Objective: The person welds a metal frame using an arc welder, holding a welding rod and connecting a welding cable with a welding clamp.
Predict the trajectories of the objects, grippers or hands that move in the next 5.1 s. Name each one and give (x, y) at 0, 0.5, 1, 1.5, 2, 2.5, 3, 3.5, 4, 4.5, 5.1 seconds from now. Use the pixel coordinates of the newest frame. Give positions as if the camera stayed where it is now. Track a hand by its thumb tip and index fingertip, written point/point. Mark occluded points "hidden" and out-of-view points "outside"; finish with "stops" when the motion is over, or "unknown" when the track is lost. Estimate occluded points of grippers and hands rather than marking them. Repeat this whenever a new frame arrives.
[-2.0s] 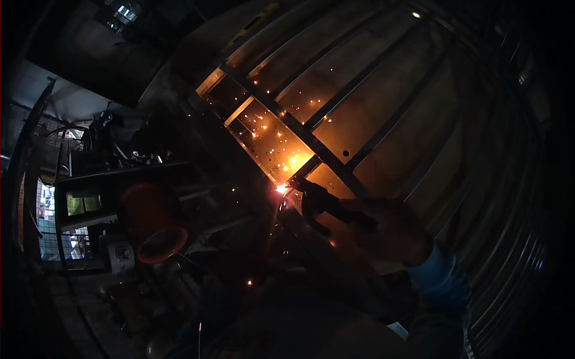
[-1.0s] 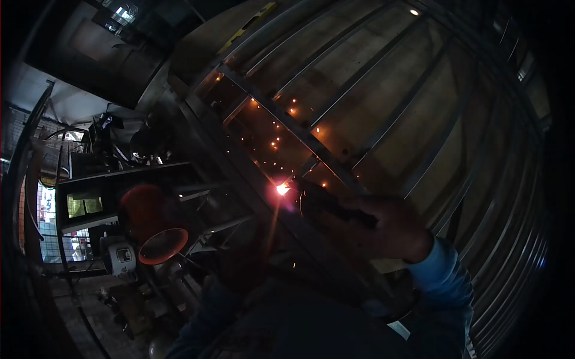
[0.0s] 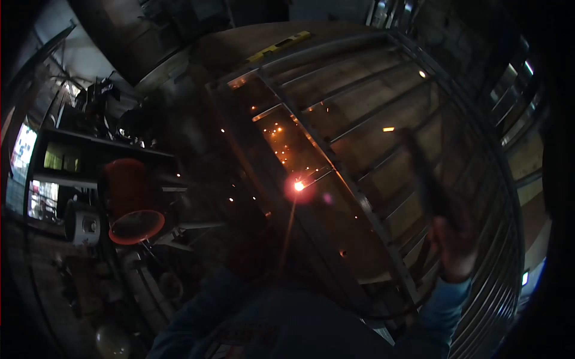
black electrode holder clamp with cable: (431, 188) (494, 250) (249, 231) (275, 313) outside outside outside outside outside outside outside
bunch of welding rods: hidden hidden (93, 205) (75, 173) (105, 316) outside outside (347, 358) (369, 348) (377, 349) (333, 328)
single welding rod: hidden hidden hidden hidden hidden hidden hidden hidden hidden outside (336, 344)
left hand: (269, 250)/(278, 235) (221, 260)/(225, 249) (69, 295)/(36, 284) (46, 250)/(18, 235) (110, 315)/(80, 297) (297, 299)/(311, 299) (346, 356)/(350, 354) outside (401, 352)/(403, 350) (426, 334)/(430, 338) (325, 340)/(338, 350)
right hand: (441, 218)/(444, 192) (475, 291)/(472, 263) (228, 276)/(260, 227) (236, 326)/(276, 309) outside outside outside outside outside outside outside

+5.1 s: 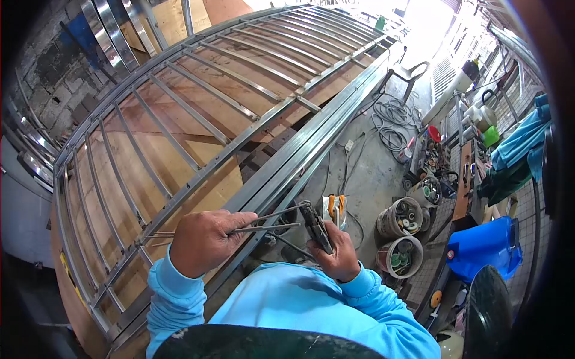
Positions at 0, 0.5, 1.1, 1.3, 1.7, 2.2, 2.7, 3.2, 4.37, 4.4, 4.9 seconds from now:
black electrode holder clamp with cable: (317, 230) (301, 235) (297, 233) (324, 228) (287, 239) (241, 181) (223, 188) hidden hidden hidden (220, 177)
bunch of welding rods: (225, 233) (210, 241) (193, 273) (165, 281) (213, 279) hidden hidden hidden hidden hidden hidden
single welding rod: (247, 222) (241, 228) (208, 239) (222, 209) (297, 76) hidden hidden hidden hidden hidden (158, 116)
left hand: (244, 234)/(254, 217) (220, 238)/(238, 225) (220, 271)/(232, 245) (186, 276)/(186, 246) (267, 278)/(257, 250) (244, 212)/(226, 209) (242, 197)/(219, 199) (263, 167)/(244, 164) (253, 174)/(240, 177) (251, 176)/(238, 180) (241, 200)/(231, 207)
right hand: (309, 246)/(312, 229) (298, 253)/(300, 237) (296, 247)/(297, 234) (331, 222)/(321, 222) (322, 226)/(284, 223) (326, 211)/(327, 214) (327, 227)/(332, 229) (327, 192)/(327, 192) (317, 199)/(321, 199) (318, 199)/(320, 200) (279, 165)/(259, 167)

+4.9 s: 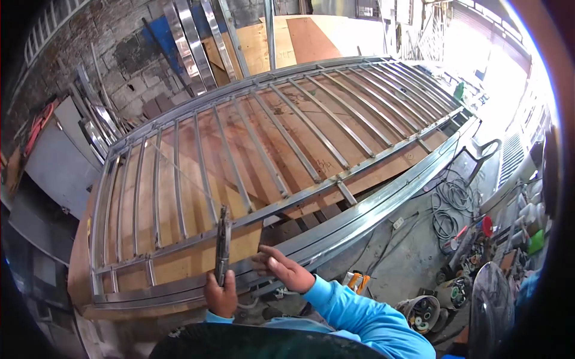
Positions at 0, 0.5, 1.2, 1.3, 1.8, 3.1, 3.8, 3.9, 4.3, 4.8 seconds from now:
black electrode holder clamp with cable: (222, 247) (218, 244) (346, 133) (348, 139) (266, 139) (244, 172) (230, 171) (229, 165) (223, 172) (222, 169)
bunch of welding rods: hidden hidden (129, 271) (128, 272) hidden (212, 290) stops
single welding rod: (184, 175) hidden hidden hidden (217, 183) (198, 199) (190, 199) (186, 195) (186, 202) (186, 200)
left hand: (230, 274)/(223, 273) (189, 308)/(196, 296) (82, 345)/(95, 308) (80, 342)/(97, 311) (159, 290)/(165, 281) (221, 285)/(212, 289) stops
right hand: (271, 262)/(259, 252) (224, 256)/(225, 233) (307, 108)/(282, 76) (309, 110)/(283, 76) (298, 154)/(267, 124) (264, 191)/(249, 158) (258, 193)/(231, 158) (257, 192)/(230, 157) (254, 187)/(224, 156) (251, 182)/(222, 153)

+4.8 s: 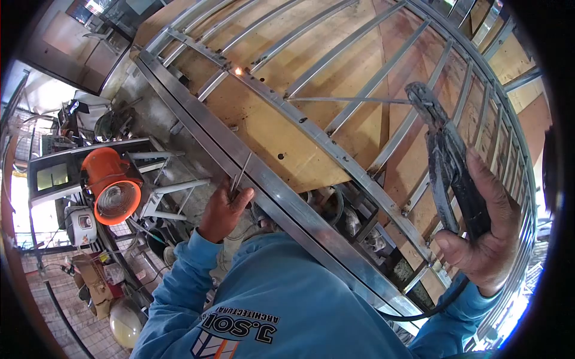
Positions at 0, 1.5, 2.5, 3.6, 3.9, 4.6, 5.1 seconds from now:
black electrode holder clamp with cable: (447, 162) (434, 183) (447, 195) (437, 175) stops
single welding rod: (349, 99) (352, 106) (368, 118) (360, 109) stops
right hand: (439, 250)/(472, 146) (399, 258)/(450, 180) (433, 254)/(454, 200) (431, 235)/(452, 177) (429, 234)/(450, 176) (426, 237)/(450, 177) (424, 236)/(450, 176)

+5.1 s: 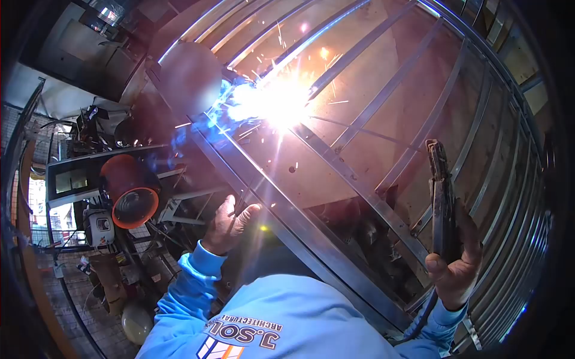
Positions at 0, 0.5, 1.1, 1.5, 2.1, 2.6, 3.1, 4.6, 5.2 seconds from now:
black electrode holder clamp with cable: (442, 201) (446, 204) (448, 198) (447, 204) (449, 202) (442, 202) (472, 228) (479, 244) (474, 243)
single welding rod: (367, 131) (367, 127) (368, 123) (368, 130) (369, 127) (367, 133) (390, 148) (416, 170) (417, 180)
right hand: (424, 267)/(460, 201) (427, 265)/(463, 203) (432, 261)/(461, 200) (428, 266)/(463, 204) (426, 265)/(464, 203) (424, 268)/(461, 201) (455, 298)/(487, 231) (464, 302)/(491, 245) (461, 302)/(484, 246)

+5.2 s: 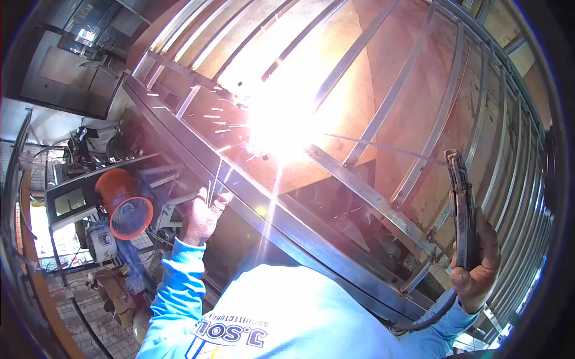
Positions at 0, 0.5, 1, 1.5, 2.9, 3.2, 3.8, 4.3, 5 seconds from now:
black electrode holder clamp with cable: (463, 210) (465, 212) (465, 210) (465, 213) (485, 232) (497, 262) (473, 213) (279, 131) (258, 93)
bunch of welding rods: (214, 184) (214, 184) (214, 184) (214, 184) hidden (213, 184) (211, 194) (187, 173) (188, 161)
single welding rod: (382, 146) (400, 150) (418, 155) (377, 147) hidden (435, 186) (356, 96) (186, 79) (200, 68)
left hand: (228, 195)/(217, 194) (224, 200)/(219, 195) (228, 194)/(219, 197) (228, 197)/(220, 193) (223, 200)/(218, 195) (225, 200)/(222, 188) (228, 199)/(222, 185) (196, 176)/(191, 165) (194, 165)/(196, 159)
right hand: (453, 282)/(476, 212) (458, 281)/(485, 212) (458, 282)/(481, 215) (455, 285)/(481, 215) (462, 303)/(499, 238) (476, 328)/(508, 263) (470, 289)/(485, 209) (266, 220)/(318, 123) (242, 152)/(278, 88)

